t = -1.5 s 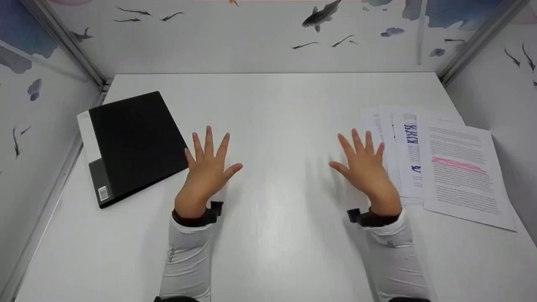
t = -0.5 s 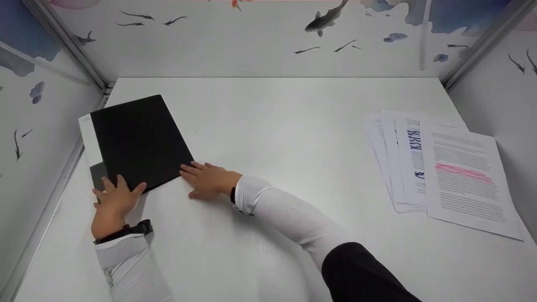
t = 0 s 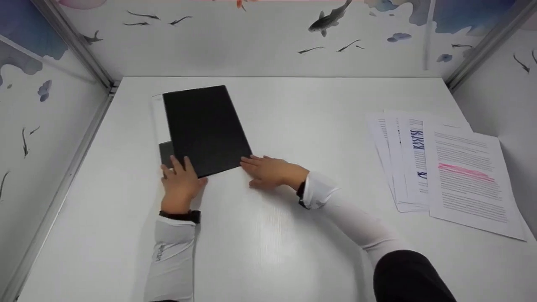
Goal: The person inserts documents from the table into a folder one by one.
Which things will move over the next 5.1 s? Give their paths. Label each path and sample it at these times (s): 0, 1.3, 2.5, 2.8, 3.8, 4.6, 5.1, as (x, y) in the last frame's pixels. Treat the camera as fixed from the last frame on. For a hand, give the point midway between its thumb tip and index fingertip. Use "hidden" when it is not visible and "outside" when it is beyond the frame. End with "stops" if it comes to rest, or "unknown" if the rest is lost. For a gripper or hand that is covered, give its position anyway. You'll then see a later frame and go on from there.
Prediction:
black folder with metal clip: (201, 131) (310, 156) (310, 153) (311, 150) (303, 156) (297, 155) (281, 152)
left hand: (200, 168) (293, 194) (294, 188) (292, 182) (277, 176) (280, 177) (272, 177)
right hand: (249, 174) (344, 211) (373, 174) (374, 175) unknown

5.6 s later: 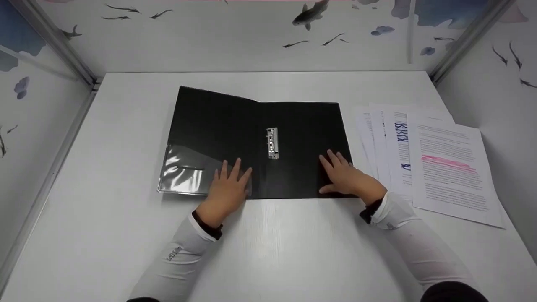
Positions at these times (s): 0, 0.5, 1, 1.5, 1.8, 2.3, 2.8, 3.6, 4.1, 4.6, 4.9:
left hand: (254, 180) (255, 169) (263, 168) stops
right hand: (324, 173) (324, 175) (322, 179) (321, 181) (313, 168) (275, 143) (275, 150) stops

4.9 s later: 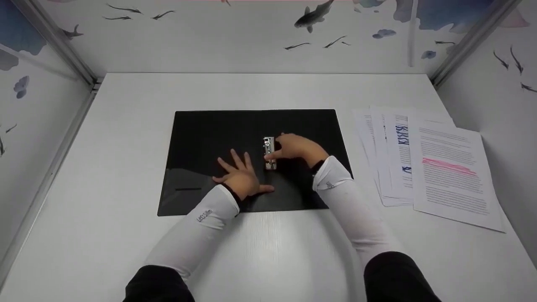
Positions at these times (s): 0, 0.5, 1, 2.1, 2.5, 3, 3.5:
right hand: (275, 151) (272, 152) (273, 139) (267, 124) (267, 126) (267, 126) (283, 126)

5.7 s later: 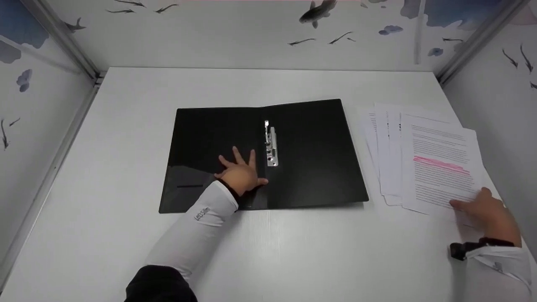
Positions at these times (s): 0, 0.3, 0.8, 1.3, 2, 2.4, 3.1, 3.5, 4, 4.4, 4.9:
printed sheet with pink highlighting: (441, 167) (441, 167) (442, 168) (437, 165) (419, 163) (420, 163) (445, 123) (409, 118) (341, 134) (319, 141) (310, 145)
right hand: (467, 200) (467, 199) (470, 198) (476, 197) (467, 196) (474, 190) (488, 166) (448, 160) (388, 160) (366, 161) (359, 164)

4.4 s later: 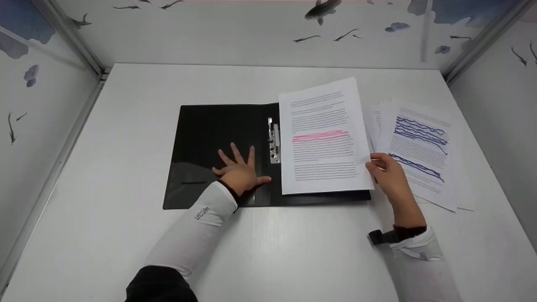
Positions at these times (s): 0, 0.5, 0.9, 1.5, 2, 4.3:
printed sheet with pink highlighting: (323, 138) (314, 143) (315, 145) stops
right hand: (370, 160) (363, 163) (361, 162) (361, 166) (360, 167) (451, 194)

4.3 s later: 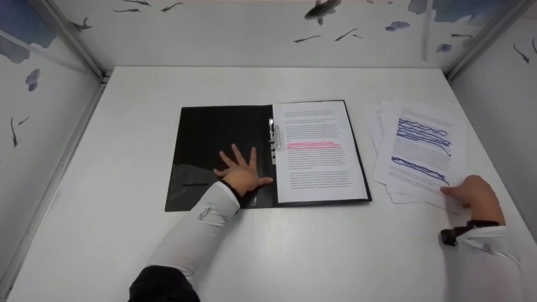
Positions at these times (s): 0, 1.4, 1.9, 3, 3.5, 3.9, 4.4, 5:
printed sheet with two bands of blue scribbles: (421, 154) (415, 151) (418, 146) (417, 113) (364, 127) (337, 138) (322, 143) (316, 146)
right hand: (453, 193) (464, 183) (471, 175) (455, 153) (411, 156) (385, 160) (369, 160) (362, 163)

